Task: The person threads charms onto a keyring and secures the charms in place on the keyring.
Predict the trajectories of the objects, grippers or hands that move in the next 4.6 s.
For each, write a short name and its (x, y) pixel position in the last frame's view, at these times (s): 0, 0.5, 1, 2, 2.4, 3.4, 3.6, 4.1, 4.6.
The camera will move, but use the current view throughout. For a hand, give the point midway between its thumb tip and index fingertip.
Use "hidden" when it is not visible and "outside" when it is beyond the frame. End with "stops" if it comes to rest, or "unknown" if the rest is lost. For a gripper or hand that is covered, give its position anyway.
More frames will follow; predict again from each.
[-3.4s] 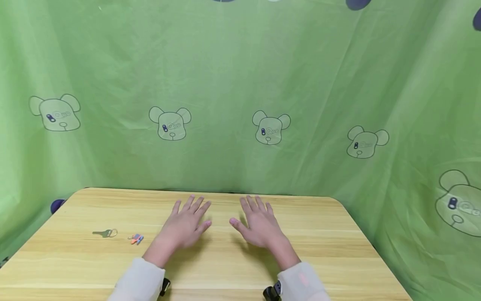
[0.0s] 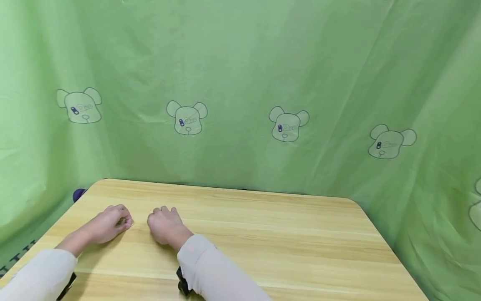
silver key on a keyring: (131, 222) (129, 220) (130, 210) (174, 206) (193, 199) (236, 207) (240, 207) (243, 205) (239, 205)
left hand: (145, 224) (142, 221) (144, 208) (186, 202) (206, 200) (249, 207) stops
right hand: (167, 226) (171, 225) (174, 211) (205, 196) (224, 193) (262, 198) (262, 199) (262, 202) (258, 206)

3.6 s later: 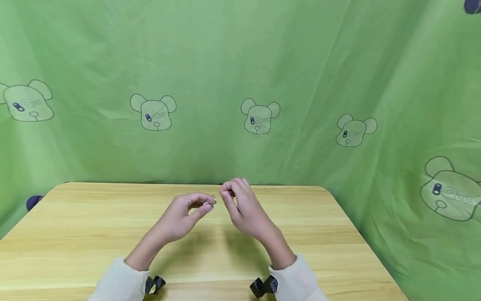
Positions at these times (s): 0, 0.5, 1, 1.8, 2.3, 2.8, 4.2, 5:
small colorful charm: (232, 193) (230, 197) (226, 201) stops
right hand: (234, 193) (234, 197) (228, 201) (228, 201) (227, 201) (228, 200) stops

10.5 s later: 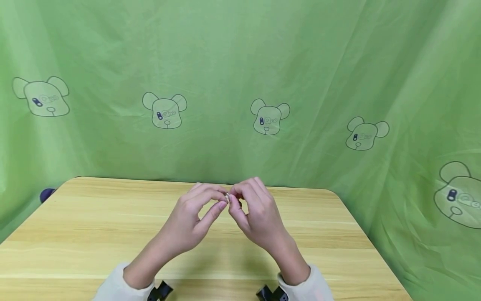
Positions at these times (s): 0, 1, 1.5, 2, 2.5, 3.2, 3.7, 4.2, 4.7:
left hand: (238, 203) (239, 203) (238, 203) (238, 205) (235, 202) (236, 203) (236, 201) (233, 198) (231, 196)

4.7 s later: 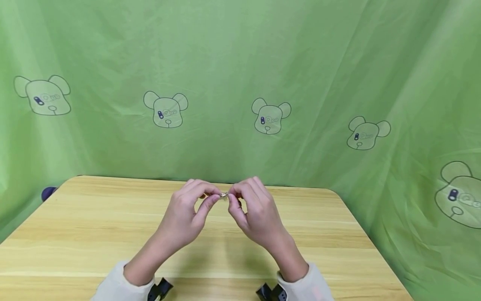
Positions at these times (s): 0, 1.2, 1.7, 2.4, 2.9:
silver key on a keyring: (222, 196) (220, 199) (215, 222) (205, 253) (204, 258)
small colorful charm: (240, 202) (239, 199) (233, 224) (224, 255) (224, 260)
left hand: (232, 195) (227, 190) (224, 209) (217, 239) (216, 246)
right hand: (244, 194) (239, 194) (236, 218) (233, 247) (233, 252)

